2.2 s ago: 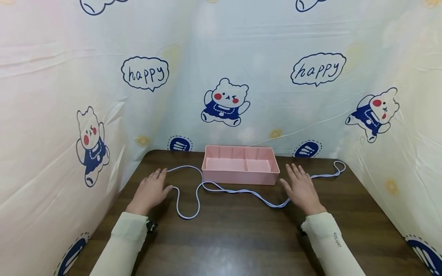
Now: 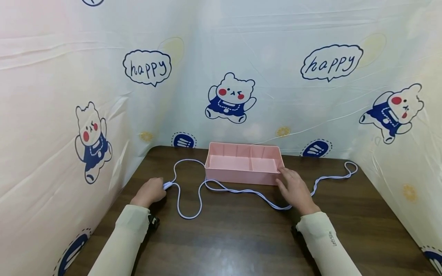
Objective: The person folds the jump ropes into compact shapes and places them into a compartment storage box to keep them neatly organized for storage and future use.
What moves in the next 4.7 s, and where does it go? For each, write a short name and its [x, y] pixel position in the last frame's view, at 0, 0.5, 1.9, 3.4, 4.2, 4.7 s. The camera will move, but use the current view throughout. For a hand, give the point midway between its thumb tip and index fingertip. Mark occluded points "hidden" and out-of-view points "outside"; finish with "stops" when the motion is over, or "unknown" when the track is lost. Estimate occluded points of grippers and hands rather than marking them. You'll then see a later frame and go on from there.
light blue jump rope: [231, 191] [231, 191] [219, 180] [232, 173] [231, 159] [232, 157]
left hand: [154, 190] [160, 186] [200, 182] [222, 178] [206, 166] [198, 161]
right hand: [272, 175] [269, 173] [248, 169] [227, 173] [246, 170] [261, 165]

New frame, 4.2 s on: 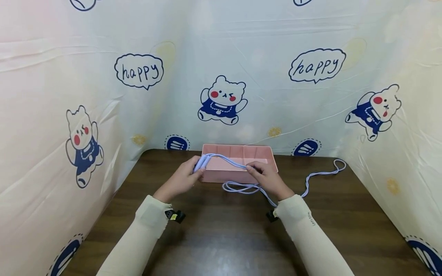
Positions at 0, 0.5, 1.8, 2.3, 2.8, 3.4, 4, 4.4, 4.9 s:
light blue jump rope: [224, 159] [225, 157] [224, 170] [221, 169] [218, 183] [218, 181] [222, 181] [225, 180] [227, 183]
left hand: [200, 166] [192, 162] [201, 169] [213, 181] [221, 184] [215, 187] stops
right hand: [239, 169] [253, 164] [239, 176] [225, 181] [211, 178] [213, 174] [220, 172] [223, 173] [227, 171]

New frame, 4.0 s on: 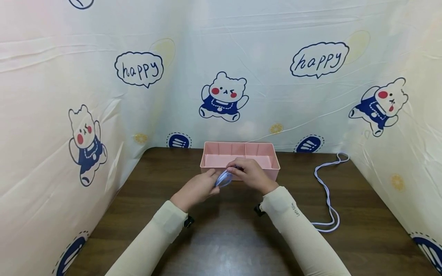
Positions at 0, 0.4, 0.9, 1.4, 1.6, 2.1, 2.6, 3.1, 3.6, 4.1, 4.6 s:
light blue jump rope: [223, 179] [226, 177] [228, 181] [233, 182] [234, 180] [231, 175] [228, 174] [228, 176] [231, 180] [233, 178] [228, 171]
left hand: [216, 180] [214, 180] [214, 182] [222, 183] [223, 181] [218, 174] [214, 171] [216, 174] [217, 176] [220, 174] [215, 169]
right hand: [220, 170] [223, 170] [228, 168] [229, 169] [227, 174] [222, 183] [221, 189] [223, 176] [223, 175] [226, 173] [217, 188]

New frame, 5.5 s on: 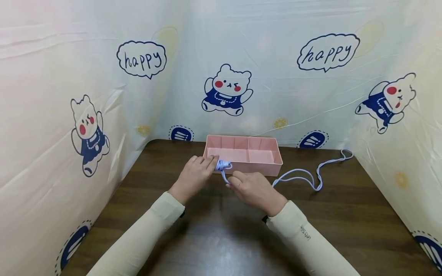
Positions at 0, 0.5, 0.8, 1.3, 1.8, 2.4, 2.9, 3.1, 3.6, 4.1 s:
light blue jump rope: [222, 166] [230, 174] [231, 176] [227, 169] [231, 169] [234, 162] [237, 166] [236, 166] [232, 177] [243, 184]
left hand: [209, 164] [214, 171] [215, 170] [210, 163] [210, 161] [214, 158] [217, 161] [216, 162] [221, 171] [224, 173]
right hand: [222, 185] [227, 165] [226, 161] [226, 168] [224, 167] [228, 167] [222, 186] [222, 186] [229, 173] [232, 169]

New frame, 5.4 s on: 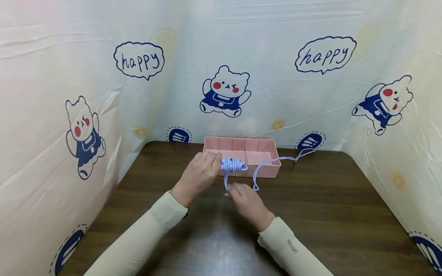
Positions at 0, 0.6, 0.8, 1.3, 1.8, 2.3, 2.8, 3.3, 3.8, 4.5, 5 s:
light blue jump rope: [232, 165] [234, 164] [235, 168] [240, 178] [244, 182] [240, 177] [234, 168] [226, 161] [228, 173] [236, 181] [235, 178]
left hand: [212, 161] [213, 159] [215, 162] [223, 170] [225, 174] [221, 167] [214, 162] [207, 159] [210, 168] [215, 172] [214, 171]
right hand: [220, 191] [217, 204] [220, 196] [232, 167] [238, 157] [232, 172] [221, 187] [221, 192] [230, 180] [236, 170] [232, 167]

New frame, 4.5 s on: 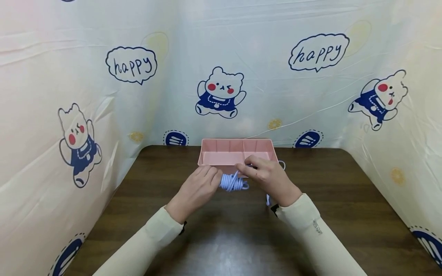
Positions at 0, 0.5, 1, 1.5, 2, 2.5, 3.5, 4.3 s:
light blue jump rope: [232, 182] [231, 179] [229, 173] [225, 166] [224, 164] [225, 168] [236, 182] [234, 180]
left hand: [211, 174] [210, 173] [208, 168] [206, 165] [204, 162] [204, 166] [216, 179] [213, 178]
right hand: [232, 172] [227, 169] [226, 171] [220, 189] [222, 204] [229, 198] [230, 164] [231, 163]

